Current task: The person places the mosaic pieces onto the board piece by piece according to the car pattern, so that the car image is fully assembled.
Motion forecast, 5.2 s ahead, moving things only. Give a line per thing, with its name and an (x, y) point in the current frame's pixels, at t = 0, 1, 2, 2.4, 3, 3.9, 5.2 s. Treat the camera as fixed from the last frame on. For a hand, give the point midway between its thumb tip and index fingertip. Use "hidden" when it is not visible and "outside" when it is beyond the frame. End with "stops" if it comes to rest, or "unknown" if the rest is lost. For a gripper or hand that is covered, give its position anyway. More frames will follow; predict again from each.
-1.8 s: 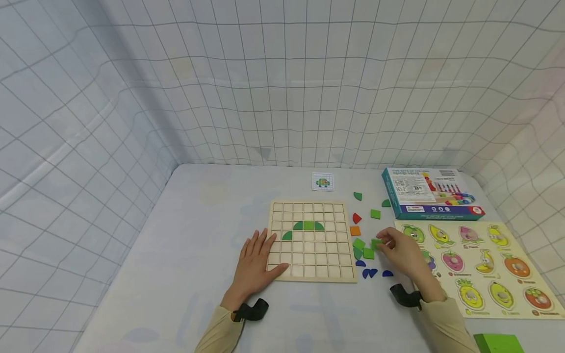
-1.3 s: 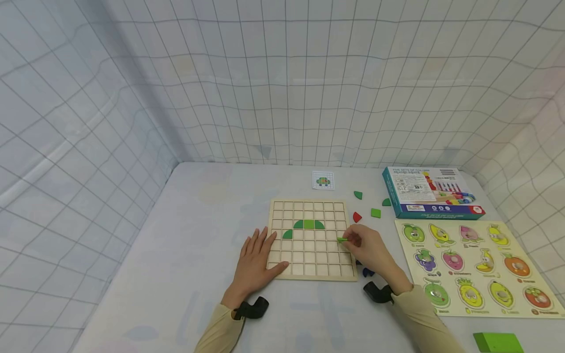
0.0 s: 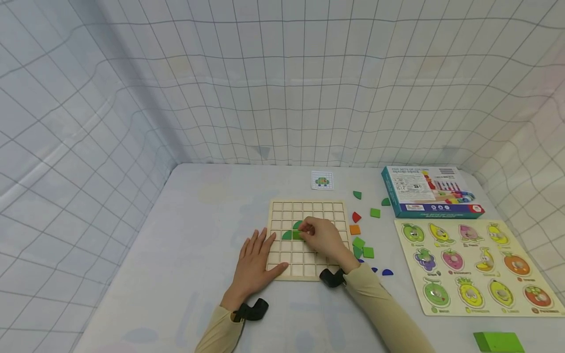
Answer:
right hand: (290, 233) (291, 235) (331, 232) (346, 231) stops

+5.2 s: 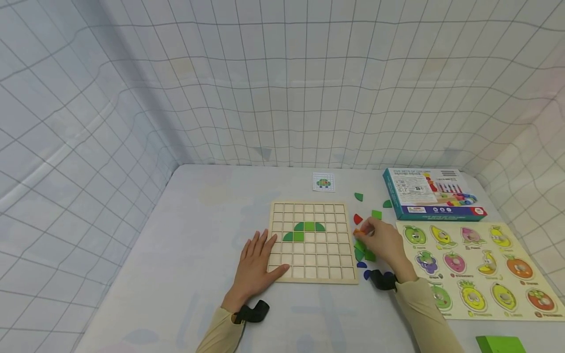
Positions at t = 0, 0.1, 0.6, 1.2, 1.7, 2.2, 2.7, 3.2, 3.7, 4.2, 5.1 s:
orange square tile: (358, 232) (356, 231) (334, 235) (316, 236) (310, 237) stops
right hand: (349, 234) (348, 233) (324, 235) (305, 237) (302, 236) (302, 235) (303, 234) (304, 236) (306, 238) (329, 226) (348, 219)

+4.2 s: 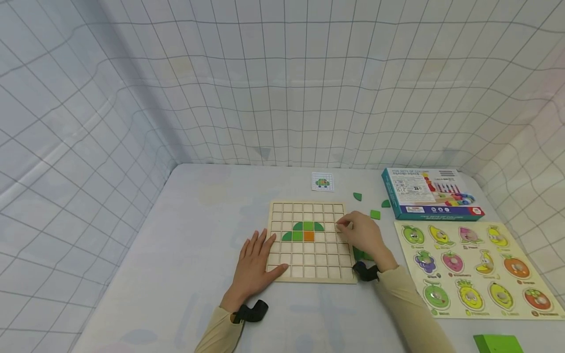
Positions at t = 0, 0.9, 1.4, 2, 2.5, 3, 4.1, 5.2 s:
red quarter-circle tile: (357, 218) (357, 218) (358, 219) (362, 223) (363, 226) (362, 225) (355, 224) (319, 232)
right hand: (328, 226) (347, 219) (348, 221) (351, 226) (352, 228) (351, 228) (341, 226) (311, 234)

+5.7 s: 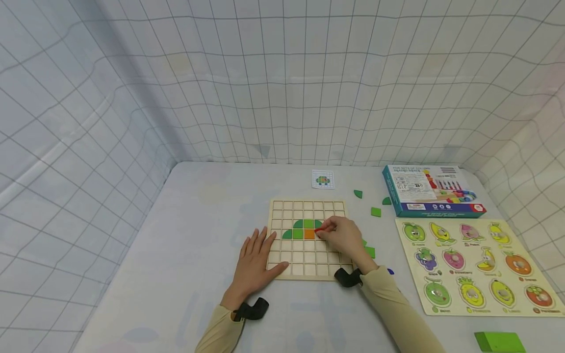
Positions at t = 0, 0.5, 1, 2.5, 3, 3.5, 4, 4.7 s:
right hand: (310, 233) (311, 233) (311, 236) (355, 239) (354, 231) (351, 197) (350, 196) (351, 203)

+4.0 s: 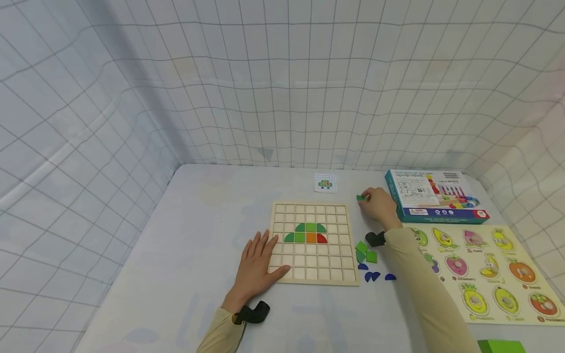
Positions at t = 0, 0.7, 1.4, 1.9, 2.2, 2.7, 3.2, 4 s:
dark green quarter-circle tile: (361, 197) (361, 207) (357, 209) (349, 222) (346, 228) (340, 230) (333, 238) (332, 238)
right hand: (353, 200) (353, 206) (346, 209) (343, 222) (337, 227) (329, 232) (324, 238) (323, 237)

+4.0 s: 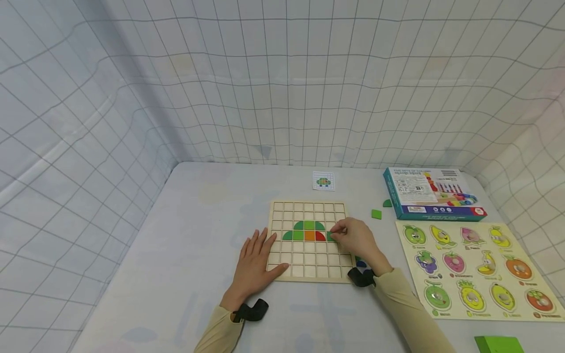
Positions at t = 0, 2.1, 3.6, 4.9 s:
right hand: (322, 235) (351, 253) stops

